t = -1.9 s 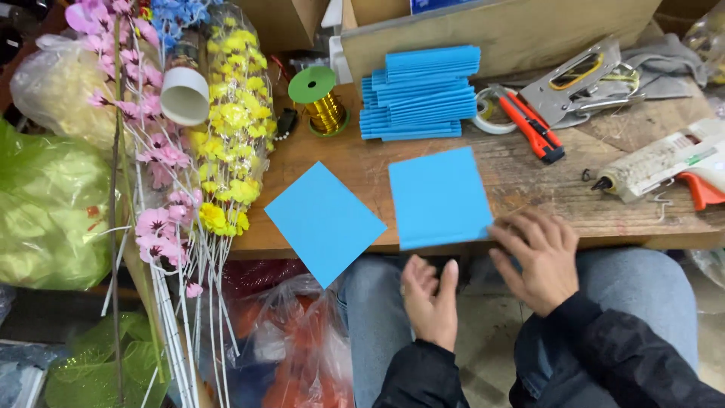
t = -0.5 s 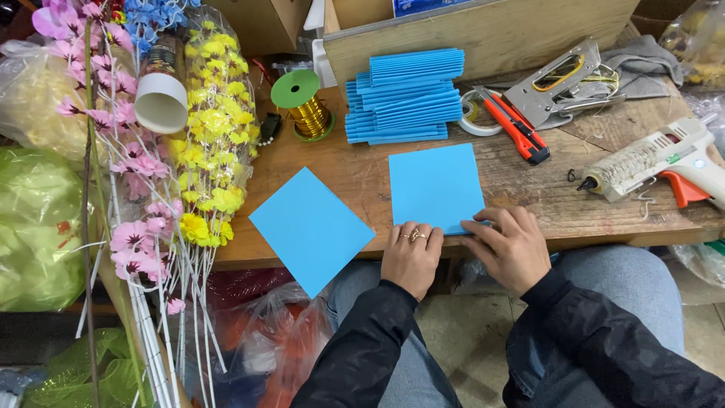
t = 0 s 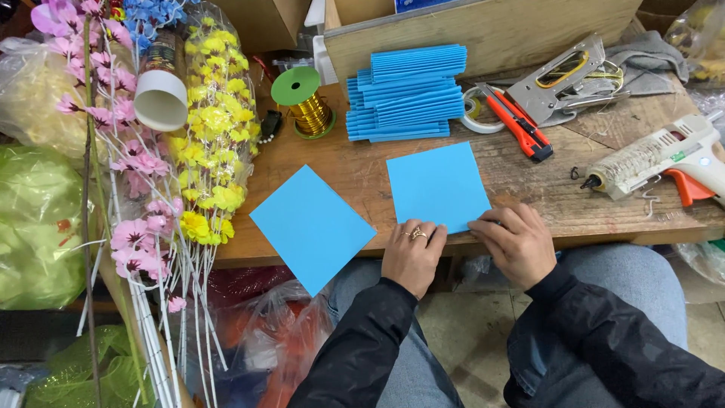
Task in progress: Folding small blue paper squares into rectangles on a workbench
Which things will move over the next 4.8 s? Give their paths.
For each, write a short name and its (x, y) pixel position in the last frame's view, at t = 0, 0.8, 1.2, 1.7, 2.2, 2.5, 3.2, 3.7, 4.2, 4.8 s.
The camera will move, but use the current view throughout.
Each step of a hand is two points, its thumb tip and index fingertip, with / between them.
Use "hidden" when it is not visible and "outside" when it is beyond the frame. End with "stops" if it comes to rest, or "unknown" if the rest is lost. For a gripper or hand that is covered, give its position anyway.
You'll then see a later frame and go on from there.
left hand: (445, 239)/(444, 229) (433, 231)/(437, 227) (425, 232)/(429, 230) (426, 234)/(429, 229) (486, 268)/(448, 226) (483, 269)/(447, 225) (473, 271)/(445, 230) (469, 268)/(444, 228) (471, 273)/(448, 223) (467, 282)/(448, 223)
right hand: (476, 229)/(471, 226) (468, 220)/(468, 217) (470, 221)/(470, 217) (472, 220)/(470, 217) (473, 218)/(469, 214) (467, 215)/(465, 211) (426, 211)/(408, 185) (425, 211)/(407, 183) (471, 242)/(463, 216) (493, 233)/(484, 212)

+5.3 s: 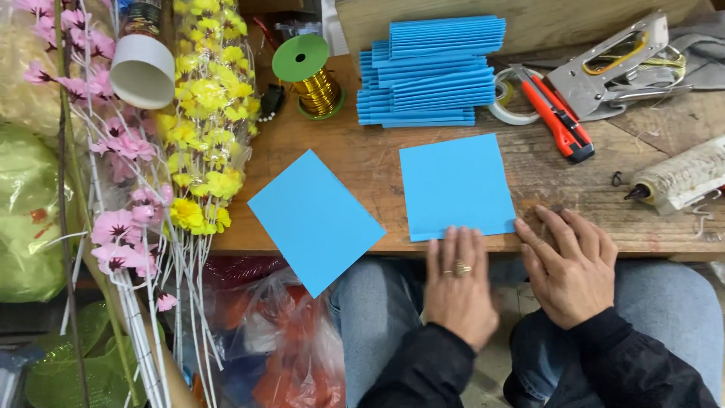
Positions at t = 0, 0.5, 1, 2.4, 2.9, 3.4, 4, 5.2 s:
blue paper sheet with pleated edge: (455, 188) (459, 195) (445, 208) (461, 198) (458, 194) stops
left hand: (484, 292)/(478, 233) (453, 281)/(416, 258) (437, 250)/(432, 255) (446, 253)/(459, 242) (447, 237)/(453, 238) (448, 236)/(449, 235) (462, 251)/(456, 234) (482, 286)/(469, 234)
right hand: (526, 247)/(517, 221) (524, 253)/(524, 226) (532, 288)/(533, 263) (504, 244)/(501, 241) (493, 235)/(495, 229) (494, 226)/(494, 221) (500, 226)/(498, 223) (487, 267)/(476, 237)

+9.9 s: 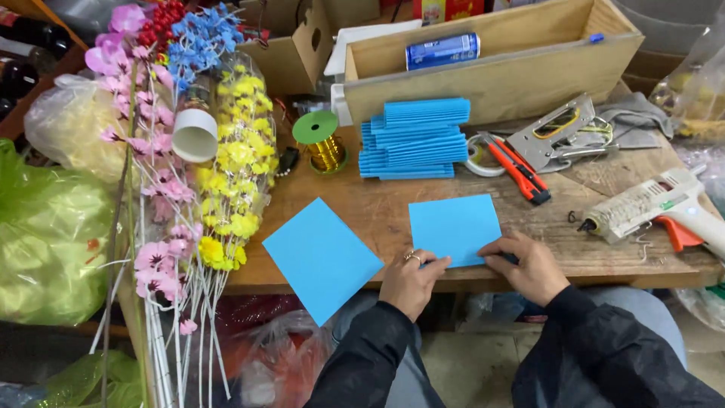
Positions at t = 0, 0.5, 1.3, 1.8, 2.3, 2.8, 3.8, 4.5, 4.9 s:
left hand: (439, 272)/(449, 265) (445, 271)/(448, 267) (484, 307)/(452, 258) (491, 311)/(451, 258) (495, 315)/(466, 259) (489, 321)/(470, 264) (478, 325)/(469, 258) (478, 319)/(471, 256) (432, 315)/(425, 257)
right hand: (486, 260)/(481, 254) (495, 257)/(489, 254) (492, 260)/(487, 253) (492, 258)/(486, 250) (505, 258)/(500, 253) (507, 257)/(499, 250) (476, 280)/(474, 258) (503, 273)/(498, 254) (505, 272)/(498, 255)

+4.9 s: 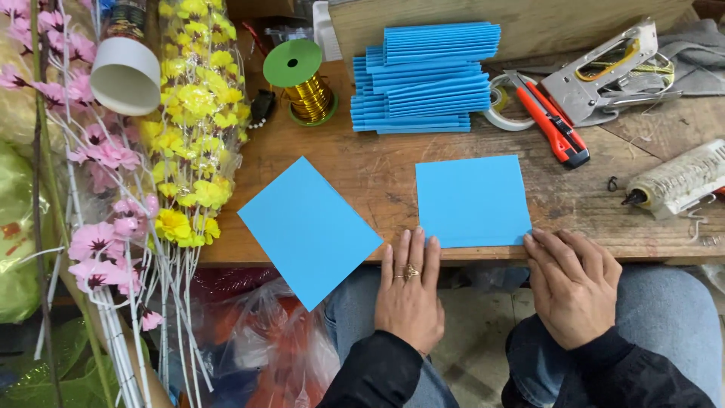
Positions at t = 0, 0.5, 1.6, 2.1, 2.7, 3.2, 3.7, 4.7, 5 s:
blue paper sheet with pleated edge: (472, 202) (477, 200) (466, 215) (464, 233) (546, 255) (516, 231) (465, 204) (458, 199) (458, 199)
left hand: (440, 299)/(437, 238) (439, 293)/(434, 238) (457, 292)/(440, 275) (454, 280)/(460, 289) (523, 320)/(521, 284) (461, 261)/(474, 242) (456, 257)/(461, 240) (449, 239)/(446, 239) (449, 239)/(444, 243)
right hand: (533, 257)/(527, 236) (445, 275)/(446, 239) (492, 272)/(490, 247) (533, 294)/(526, 285) (555, 333)/(532, 313) (552, 262)/(561, 251) (500, 246)/(495, 242) (501, 229)/(497, 220) (502, 231)/(498, 223)

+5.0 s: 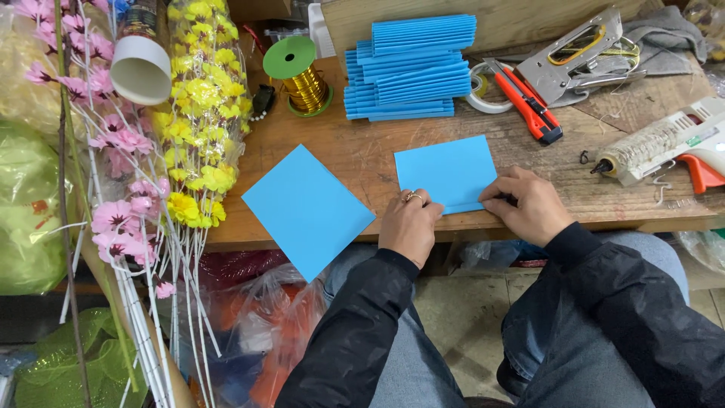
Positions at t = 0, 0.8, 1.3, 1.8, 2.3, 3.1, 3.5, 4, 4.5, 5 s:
blue paper sheet with pleated edge: (446, 176) (446, 178) (446, 178) (450, 177) (450, 178) (452, 173) (448, 199) (460, 178) (458, 175) (454, 175)
left hand: (439, 214)/(435, 219) (484, 253)/(450, 207) (481, 257)/(452, 208) (463, 263)/(454, 209) (501, 256)/(481, 205) (435, 254)/(406, 213) (440, 230)/(442, 241) (440, 217)/(452, 203) (458, 224)/(461, 211) (452, 221)/(447, 208)
right hand: (487, 203)/(483, 196) (500, 200)/(486, 200) (491, 224)/(469, 203) (486, 229)/(475, 204) (506, 221)/(497, 199) (512, 217)/(510, 189) (465, 255)/(457, 229) (541, 233)/(537, 217) (488, 216)/(485, 207) (480, 211)/(478, 203)

